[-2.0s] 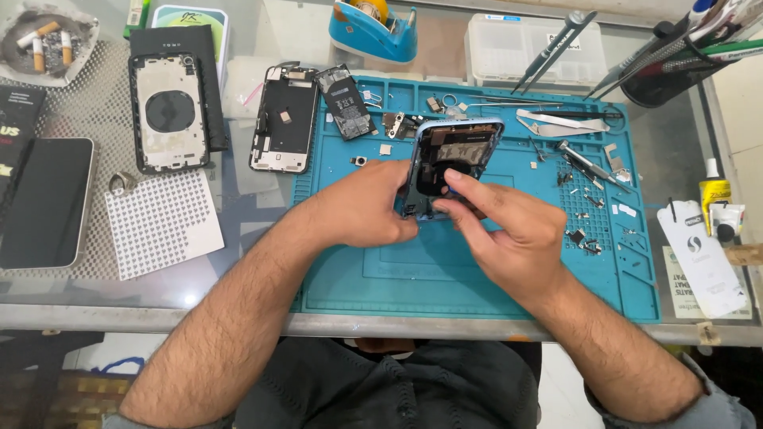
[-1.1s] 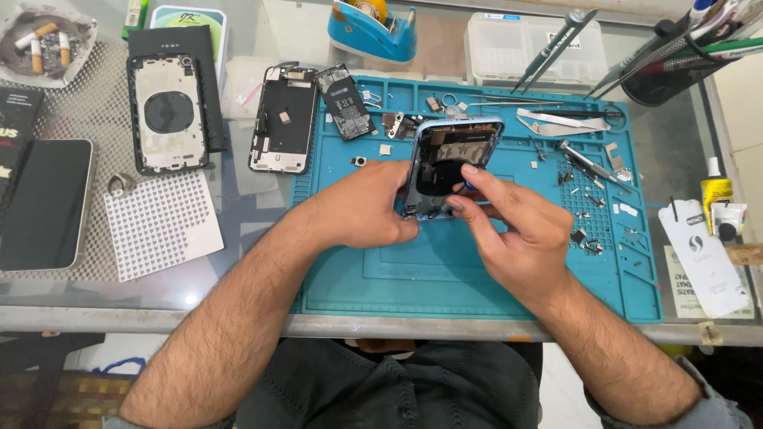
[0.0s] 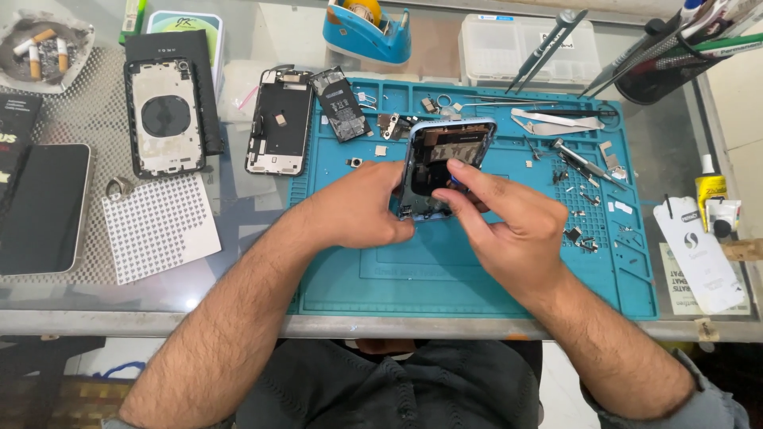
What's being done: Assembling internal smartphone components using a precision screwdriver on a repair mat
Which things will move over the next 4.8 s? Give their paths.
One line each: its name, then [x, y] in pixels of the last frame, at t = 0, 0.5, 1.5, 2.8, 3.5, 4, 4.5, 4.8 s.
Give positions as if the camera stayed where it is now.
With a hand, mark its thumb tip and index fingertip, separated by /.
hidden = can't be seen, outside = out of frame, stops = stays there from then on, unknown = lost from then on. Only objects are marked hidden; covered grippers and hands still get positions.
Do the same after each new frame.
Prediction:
light blue phone housing: [444, 168] [444, 166] [422, 108] [440, 220] [439, 220] [438, 232] stops
blue-capped precision screwdriver: [453, 184] [452, 182] [522, 172] [510, 182] [510, 182] [509, 173] stops
left hand: [411, 226]/[423, 200] [414, 220]/[424, 201] [451, 170]/[460, 137] [459, 171]/[420, 223] [456, 165]/[415, 219] [447, 177]/[427, 209] [452, 179]/[432, 214] [456, 173]/[422, 217]
right hand: [448, 189]/[452, 162] [449, 189]/[451, 163] [487, 173]/[483, 159] [465, 181]/[470, 153] [468, 179]/[471, 155] [485, 168]/[472, 159] stops

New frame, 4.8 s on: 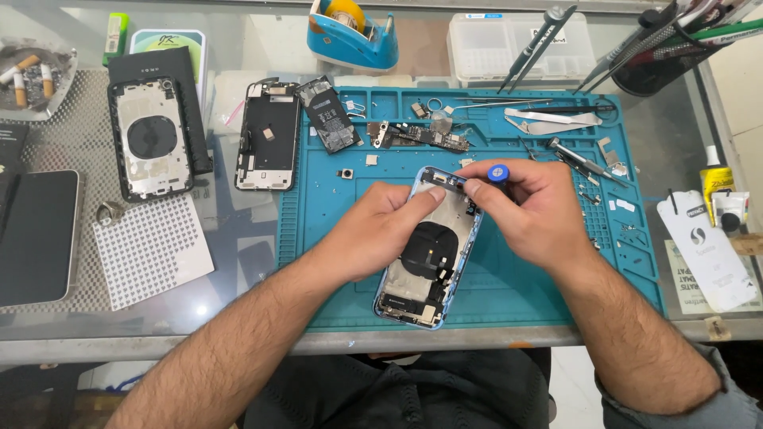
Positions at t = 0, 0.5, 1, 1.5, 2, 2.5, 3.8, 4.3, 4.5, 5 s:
blue-capped precision screwdriver: [500, 180] [500, 186] [500, 186] [503, 179] [495, 178] [498, 187] [490, 201] [543, 146] [537, 140] [528, 143]
left hand: [444, 187]/[410, 234] [446, 191]/[402, 239] [445, 192]/[399, 242] [440, 185]/[397, 239] [444, 188]/[406, 236] [431, 181]/[415, 227] [424, 220]/[426, 187] [425, 224]/[412, 189] [423, 229]/[410, 188] [421, 236]/[407, 183]
right hand: [472, 180]/[460, 170] [467, 187]/[462, 182] [467, 186]/[454, 181] [469, 185]/[460, 170] [463, 185]/[460, 181] [460, 190]/[459, 187] [463, 222]/[463, 202] [541, 132]/[530, 122] [519, 149]/[534, 117] [509, 164]/[579, 82]

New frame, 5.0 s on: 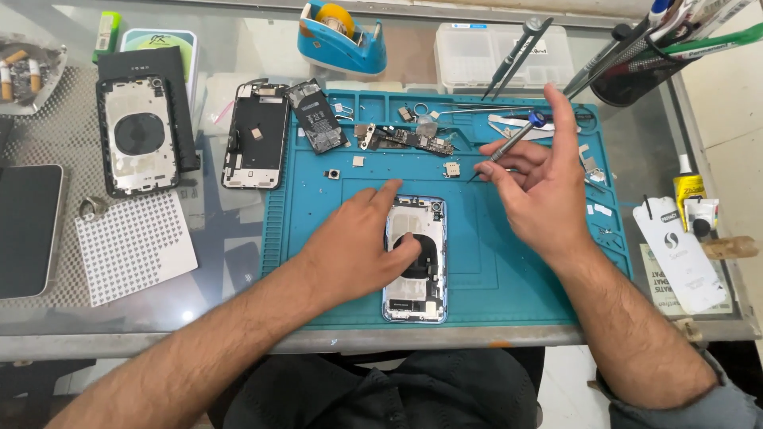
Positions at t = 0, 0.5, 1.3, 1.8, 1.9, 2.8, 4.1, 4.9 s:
blue-capped precision screwdriver: [507, 147] [494, 157] [488, 160] [485, 162] [484, 163] [429, 168] [420, 175] [424, 175]
left hand: [404, 235]/[391, 184] [381, 224]/[377, 222] [378, 223]/[376, 223] [379, 224]/[376, 222] [378, 224]/[376, 222] [392, 244]/[396, 203] stops
right hand: [490, 167]/[554, 90] [479, 174]/[519, 105] [474, 180]/[503, 113] [473, 182]/[500, 116] [473, 182]/[500, 115] [413, 192]/[438, 126] [411, 194]/[424, 139] [414, 193]/[430, 139]

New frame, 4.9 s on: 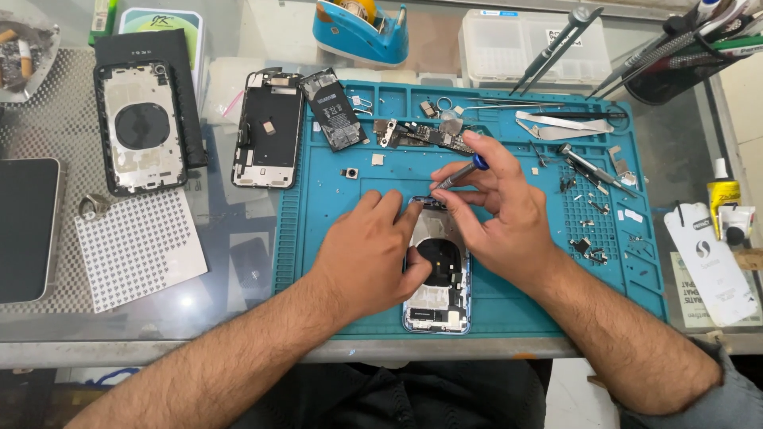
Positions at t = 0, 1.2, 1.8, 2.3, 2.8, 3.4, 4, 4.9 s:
blue-capped precision screwdriver: [455, 178] [446, 183] [445, 182] [442, 180] [442, 180] [441, 184] [441, 181] [517, 158]
left hand: [415, 252]/[415, 207] [415, 255]/[416, 206] [416, 253]/[417, 205] [417, 254]/[413, 214] [417, 254]/[413, 214] [417, 255]/[415, 211] [411, 256]/[415, 206] [403, 243]/[397, 227]
right hand: [441, 196]/[466, 139] [431, 197]/[448, 151] [425, 197]/[447, 146] [436, 192]/[439, 145] [439, 191]/[436, 152] [431, 191]/[434, 159] [431, 196]/[440, 142] [497, 182]/[540, 111]

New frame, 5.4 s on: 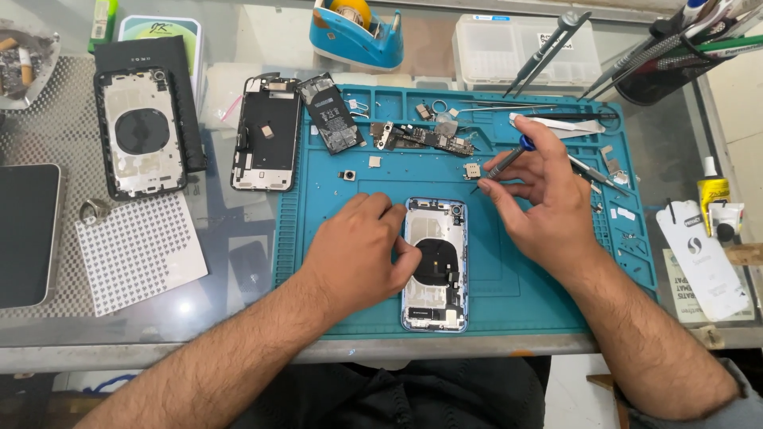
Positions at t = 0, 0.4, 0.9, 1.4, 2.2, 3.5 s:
blue-capped precision screwdriver: [502, 164] [500, 167] [488, 164] [441, 175] [434, 180] [425, 186]
left hand: [401, 242]/[394, 230] [399, 242]/[394, 230] [395, 242]/[389, 237] [402, 246]/[398, 224] [404, 245]/[395, 229] [420, 251]/[401, 222]
right hand: [483, 188]/[517, 121] [483, 190]/[514, 123] [466, 189]/[508, 121] [425, 197]/[452, 137] [422, 199]/[441, 145] [428, 193]/[425, 156]

